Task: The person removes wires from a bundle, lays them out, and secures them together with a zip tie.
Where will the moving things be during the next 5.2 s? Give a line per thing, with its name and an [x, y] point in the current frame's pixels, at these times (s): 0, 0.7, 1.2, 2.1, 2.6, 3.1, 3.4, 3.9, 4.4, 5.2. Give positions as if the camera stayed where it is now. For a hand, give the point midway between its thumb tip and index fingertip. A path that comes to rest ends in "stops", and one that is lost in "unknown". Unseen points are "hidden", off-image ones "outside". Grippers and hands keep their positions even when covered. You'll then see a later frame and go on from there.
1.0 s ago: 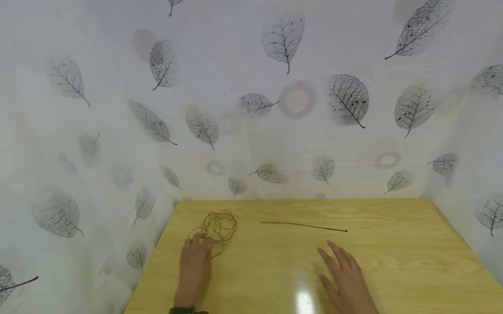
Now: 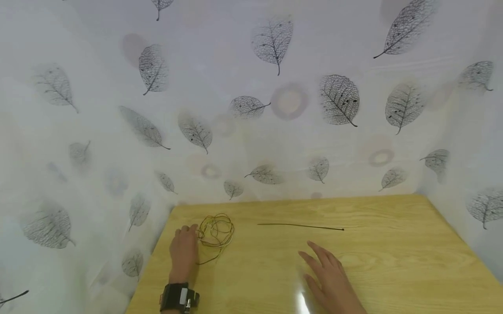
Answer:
black wire: [200, 234] [221, 240] [230, 248] [251, 249] [259, 247] [271, 245] [281, 245] [294, 255] [309, 275] [308, 276]
left hand: [195, 232] [244, 255] [249, 259] [227, 254] [218, 251] [207, 248] [209, 248] [207, 255] [219, 279] [220, 281]
right hand: [302, 265] [254, 259] [261, 263] [307, 250] [323, 249] [340, 248] [351, 248] [367, 252] [393, 275] [388, 277]

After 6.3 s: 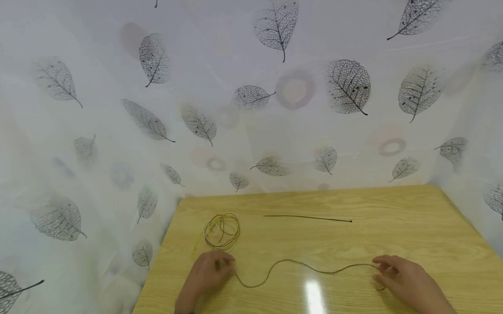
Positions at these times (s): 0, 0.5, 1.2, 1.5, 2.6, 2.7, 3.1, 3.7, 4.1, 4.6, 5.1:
black wire: [313, 268] [299, 260] stops
yellow wire: hidden hidden hidden hidden [222, 217] [224, 218] [236, 233] [239, 234] [241, 227] [237, 222] [245, 219]
left hand: [234, 265] [222, 244] [214, 222] [219, 213] [223, 214] [225, 216] [245, 226] [250, 231] [230, 227] [212, 225] [204, 222]
right hand: [371, 271] [363, 267] [356, 257] [350, 253] [283, 236] [277, 235] [257, 227] [253, 233] [265, 228] [272, 220] [289, 217]

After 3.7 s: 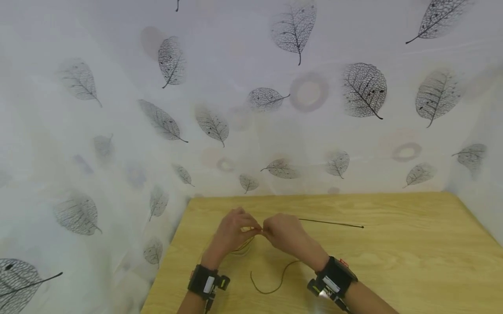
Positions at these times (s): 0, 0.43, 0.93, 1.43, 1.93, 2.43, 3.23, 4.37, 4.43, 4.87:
yellow wire: [250, 235] [251, 228] [247, 223] [256, 221] [266, 220] [279, 218] [293, 216] [318, 242] [320, 244] [325, 259]
left hand: [260, 232] [240, 228] [222, 225] [215, 223] [213, 223] [211, 224] [202, 218] [210, 234] [211, 237] [217, 249]
right hand: [264, 235] [276, 231] [284, 222] [301, 220] [325, 220] [354, 215] [383, 214] [440, 253] [442, 257] [441, 269]

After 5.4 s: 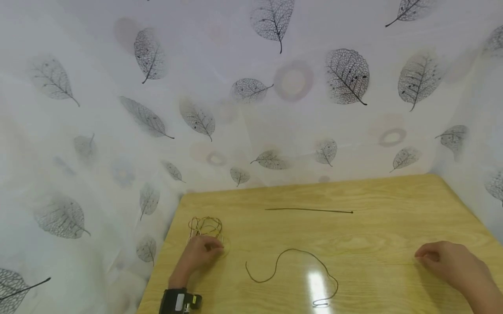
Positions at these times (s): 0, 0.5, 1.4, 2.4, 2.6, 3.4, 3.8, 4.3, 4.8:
yellow wire: [317, 253] [314, 256] [289, 253] stops
black wire: hidden hidden [207, 226] [207, 226] [208, 226] [217, 227] [217, 224] [209, 206] [220, 200]
left hand: [222, 250] [224, 254] [208, 215] [204, 208] [208, 208] [223, 214] [219, 209] [202, 208] [188, 208]

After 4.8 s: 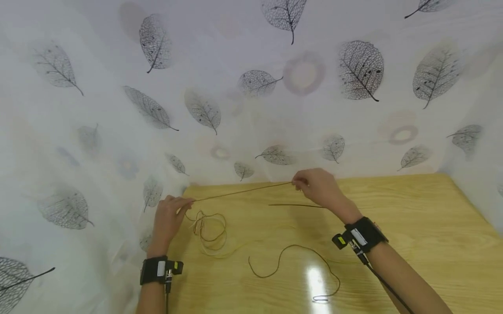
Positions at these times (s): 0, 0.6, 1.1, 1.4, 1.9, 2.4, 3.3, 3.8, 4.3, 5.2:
black wire: [224, 195] [252, 197] [265, 194] [274, 193] [290, 209] [312, 235] [305, 246] [302, 231] stops
left hand: [192, 203] [194, 205] [194, 206] [189, 206] [202, 219] [220, 236] [232, 243] [234, 241] [232, 240] [198, 212]
right hand: [292, 184] [333, 185] [345, 182] [356, 180] [377, 200] [396, 230] [376, 250] [368, 248] [358, 240] [330, 213]

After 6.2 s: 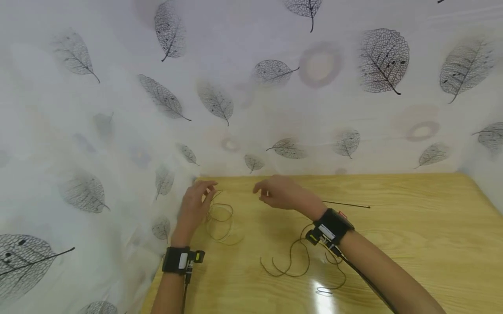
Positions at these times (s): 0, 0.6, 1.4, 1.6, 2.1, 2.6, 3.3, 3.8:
red wire: [222, 211] [228, 211] [229, 211] [231, 202] [229, 188] [254, 184] [301, 203] [320, 223]
left hand: [215, 189] [230, 192] [230, 194] [230, 196] [208, 194] [200, 195] [218, 208] [239, 223]
right hand: [257, 198] [231, 196] [233, 199] [240, 196] [275, 180] [318, 177] [389, 203] [410, 227]

